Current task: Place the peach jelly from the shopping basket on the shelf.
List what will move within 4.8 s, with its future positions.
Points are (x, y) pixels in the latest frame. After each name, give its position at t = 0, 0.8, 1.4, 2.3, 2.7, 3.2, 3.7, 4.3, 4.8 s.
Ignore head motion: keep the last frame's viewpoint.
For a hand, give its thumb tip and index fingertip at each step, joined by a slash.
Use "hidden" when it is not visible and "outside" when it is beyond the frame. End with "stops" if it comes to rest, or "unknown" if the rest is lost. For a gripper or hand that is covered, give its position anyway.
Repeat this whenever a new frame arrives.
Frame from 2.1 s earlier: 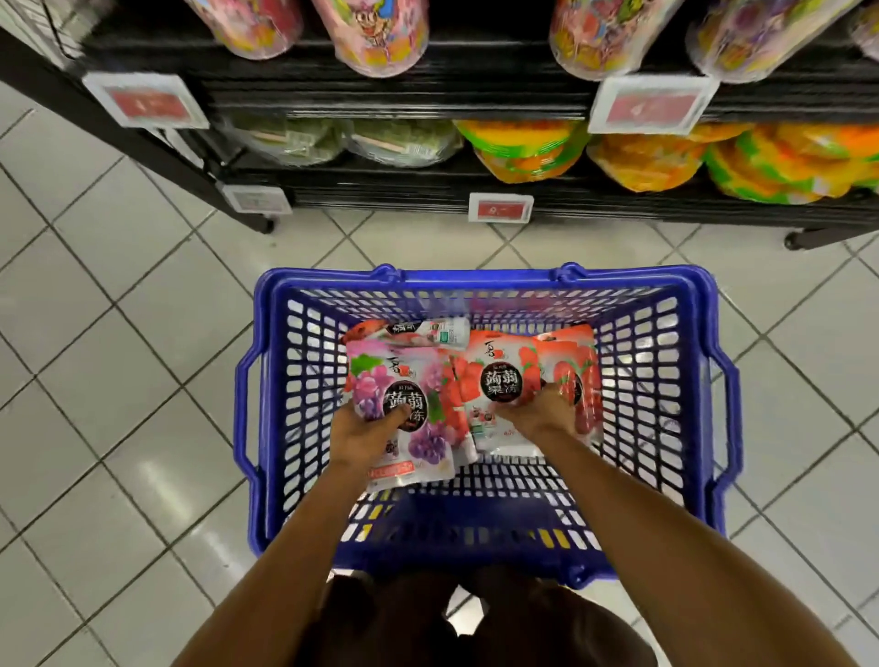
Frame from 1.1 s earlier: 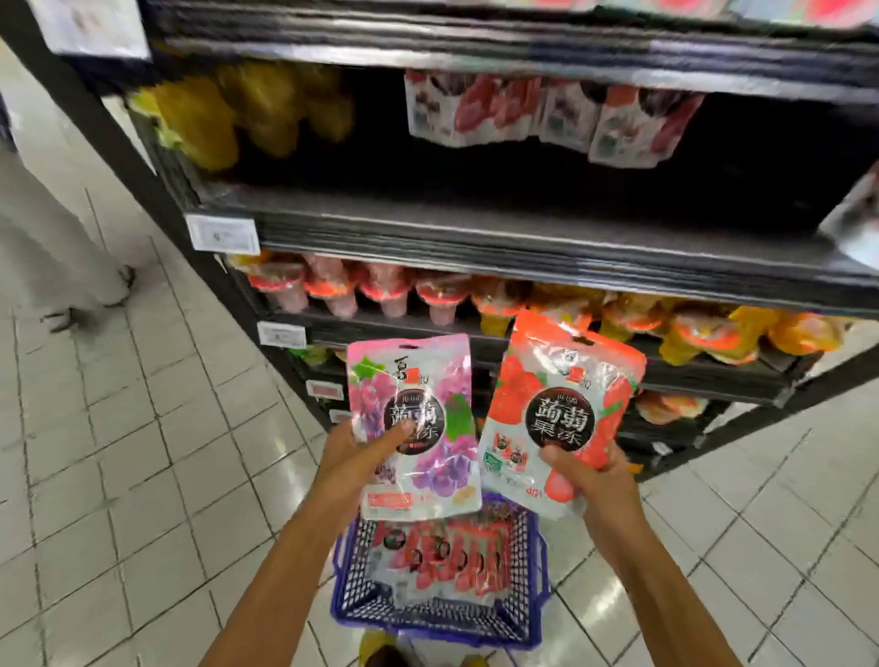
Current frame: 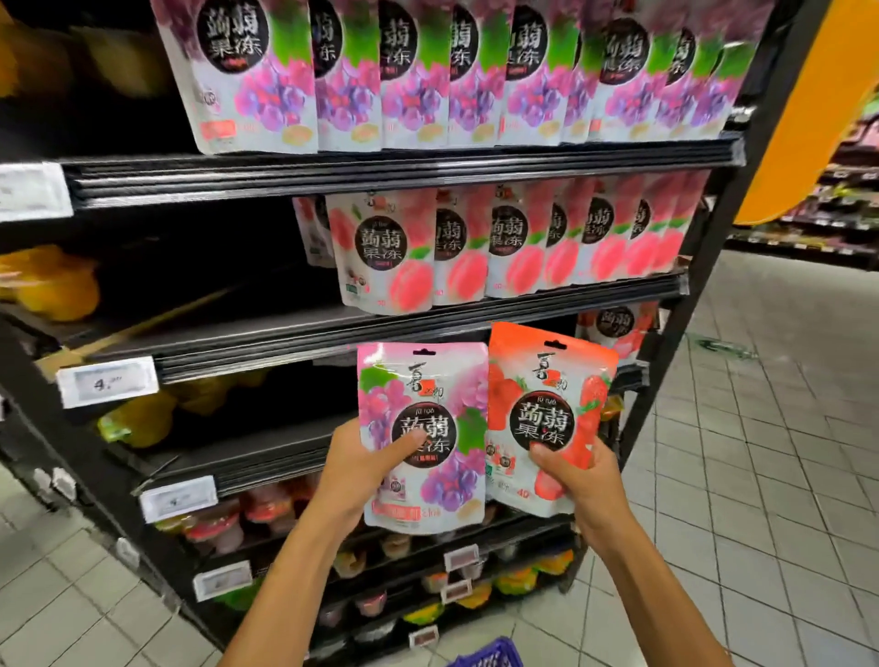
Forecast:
purple grape jelly pouch: (423, 436) (565, 395) (562, 376) (573, 370) (517, 351) (227, 178) (34, 6) outside (65, 13)
red strawberry jelly pouch: (544, 421) (604, 374) (578, 350) (591, 342) stops
left hand: (428, 436)/(416, 413) (551, 406)/(529, 399) (548, 386)/(523, 383) (554, 378)/(531, 373) (503, 357)/(477, 339) (235, 177)/(213, 151) (114, 145)/(94, 77) (153, 133)/(93, 41) (152, 146)/(119, 68)
right hand: (531, 454)/(538, 424) (612, 380)/(617, 376) (586, 356)/(593, 350) (600, 350)/(609, 348) (509, 395)/(498, 357) (283, 242)/(278, 219) (144, 92)/(159, 105) (108, 37)/(147, 49) (168, 112)/(211, 80)

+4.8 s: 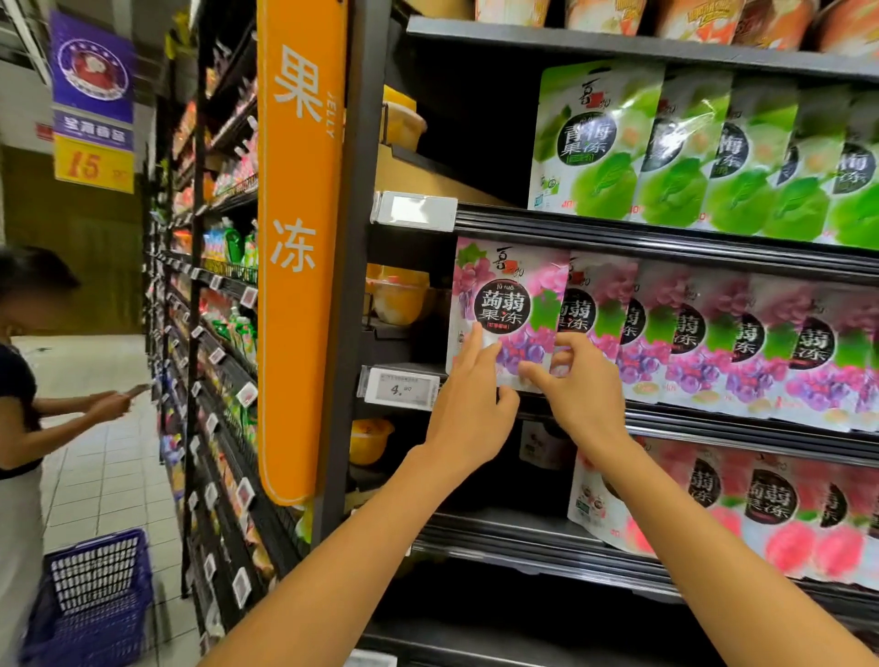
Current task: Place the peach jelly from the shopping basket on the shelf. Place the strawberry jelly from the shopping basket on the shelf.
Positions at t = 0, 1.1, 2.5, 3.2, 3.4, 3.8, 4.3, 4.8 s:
purple grape jelly pouch: (507, 314) (487, 329) stops
left hand: (505, 380)/(501, 331) (516, 428)/(533, 406) outside outside outside outside outside outside
right hand: (518, 358)/(546, 340) (587, 401)/(589, 390) outside outside outside outside outside outside

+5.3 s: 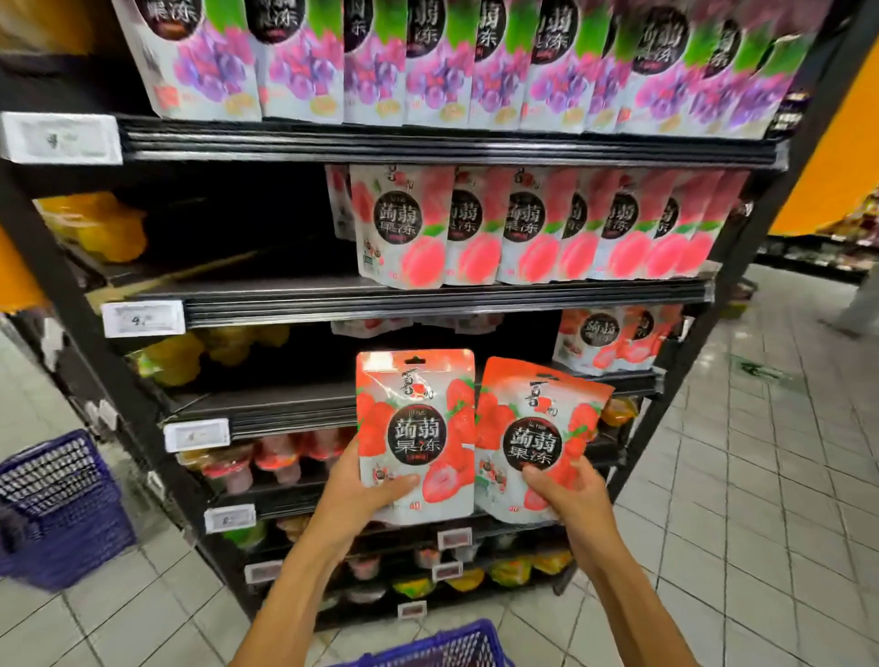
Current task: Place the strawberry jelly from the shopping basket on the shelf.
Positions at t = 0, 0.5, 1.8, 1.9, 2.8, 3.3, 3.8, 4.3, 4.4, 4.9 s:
red strawberry jelly pouch: (536, 441) (588, 420) (557, 347) (558, 348) (559, 346) (577, 343) stops
red strawberry jelly pouch: (416, 436) (470, 432) (474, 407) (477, 406) (478, 405) (485, 385) (491, 362) (497, 364) stops
left hand: (419, 484)/(402, 438) (487, 465)/(464, 425) (511, 424)/(481, 394) (517, 422)/(485, 394) (516, 420)/(487, 393) (512, 390)/(483, 366) (524, 372)/(503, 347) (531, 383)/(512, 354) (532, 383)/(513, 353) (534, 384)/(521, 352)
right hand: (525, 472)/(533, 457) (577, 450)/(585, 433) (556, 354)/(571, 343) (558, 365)/(571, 354) (572, 374)/(588, 362) (531, 394)/(534, 371) (527, 369)/(533, 348) (548, 377)/(548, 369) (556, 372)/(557, 364) (602, 359)/(595, 364)

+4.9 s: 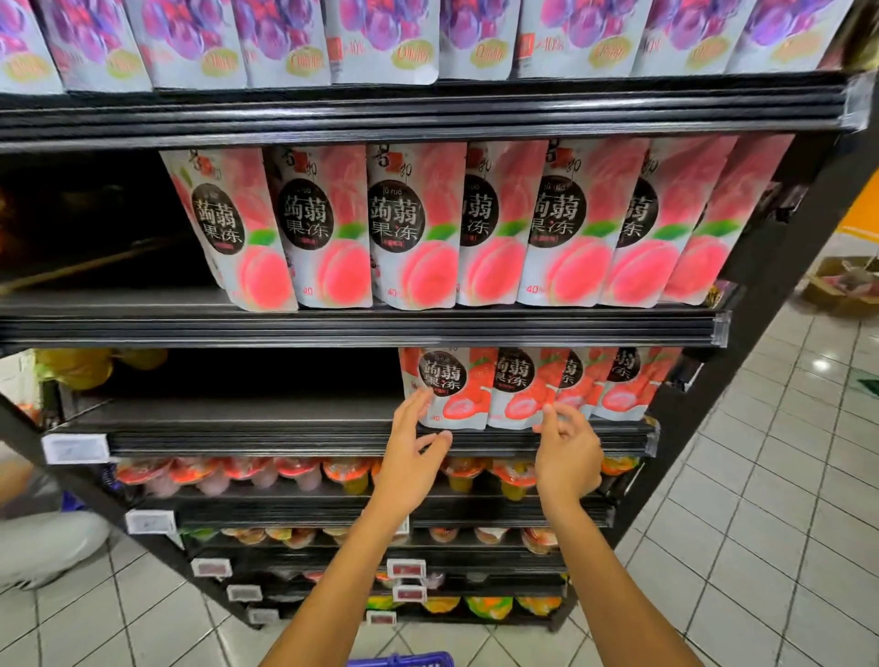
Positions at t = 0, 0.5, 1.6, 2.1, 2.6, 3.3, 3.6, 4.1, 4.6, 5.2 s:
red strawberry jelly pouch: (448, 384) (468, 384) hidden hidden hidden (497, 377) stops
red strawberry jelly pouch: hidden hidden outside outside outside (334, 654) (299, 596) (291, 571) (347, 494) (378, 424)
red strawberry jelly pouch: hidden hidden outside outside outside (265, 645) (225, 575) (208, 523) (261, 487) (293, 456)
left hand: (445, 432)/(434, 388) (458, 439)/(450, 391) outside outside outside outside/(258, 662) (183, 633)/(217, 578) (167, 597)/(198, 543) (229, 540)/(252, 508) (273, 502)/(287, 468)
right hand: (555, 404)/(550, 408) (547, 420)/(557, 411) outside outside outside outside (315, 632)/(314, 615) (299, 606)/(315, 590) (357, 524)/(411, 484) (390, 441)/(417, 415)

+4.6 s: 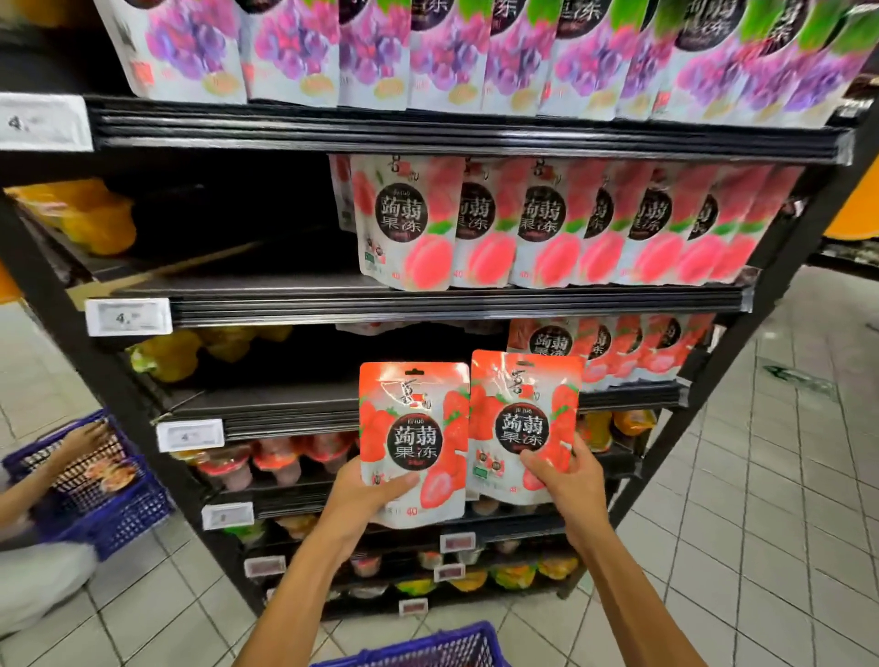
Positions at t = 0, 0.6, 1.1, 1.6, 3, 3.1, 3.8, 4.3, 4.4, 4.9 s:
red strawberry jelly pouch: (522, 428) (529, 375) (515, 356) (520, 357) (532, 350) stops
red strawberry jelly pouch: (413, 443) (425, 419) (432, 419) (437, 426) (444, 434) (445, 435) (446, 424) (455, 408) (456, 399) (463, 362)
left hand: (416, 479)/(412, 459) (435, 450)/(424, 428) (444, 449)/(431, 433) (450, 456)/(436, 437) (460, 463)/(443, 445) (461, 464)/(444, 446) (461, 455)/(445, 437) (468, 433)/(453, 417) (467, 420)/(453, 404) (470, 392)/(452, 360)
right hand: (520, 455)/(539, 429) (518, 396)/(534, 375) (501, 369)/(534, 354) (511, 394)/(531, 376) (523, 389)/(541, 379) (523, 389)/(540, 378) (537, 381)/(539, 384) (484, 417)/(483, 410) (486, 407)/(485, 399) (492, 367)/(490, 359)

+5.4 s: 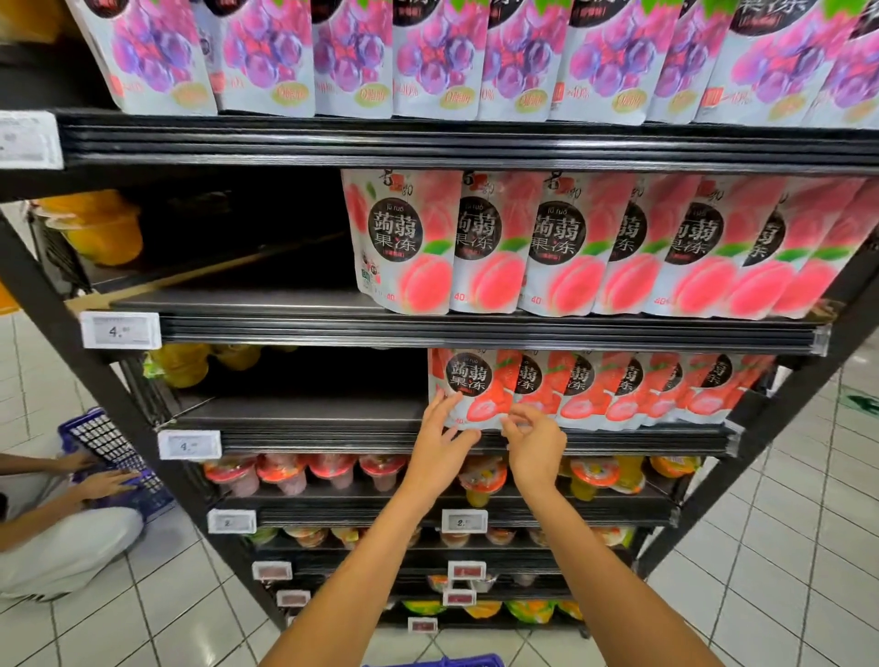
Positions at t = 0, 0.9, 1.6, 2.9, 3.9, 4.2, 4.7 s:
red strawberry jelly pouch: (471, 385) hidden hidden hidden (423, 401) stops
red strawberry jelly pouch: hidden outside outside (449, 640) (455, 476) (448, 466) (430, 414)
red strawberry jelly pouch: hidden outside outside (375, 652) (305, 500) (317, 494) (320, 453)
left hand: (474, 431)/(463, 390) outside/(396, 663) outside (366, 661)/(367, 641) (301, 522)/(295, 491) (315, 512)/(305, 483) (316, 472)/(307, 448)
right hand: (506, 417)/(506, 409) (476, 645)/(476, 655) outside (452, 645)/(436, 646) (435, 521)/(439, 527) (444, 498)/(454, 495) (416, 438)/(434, 422)

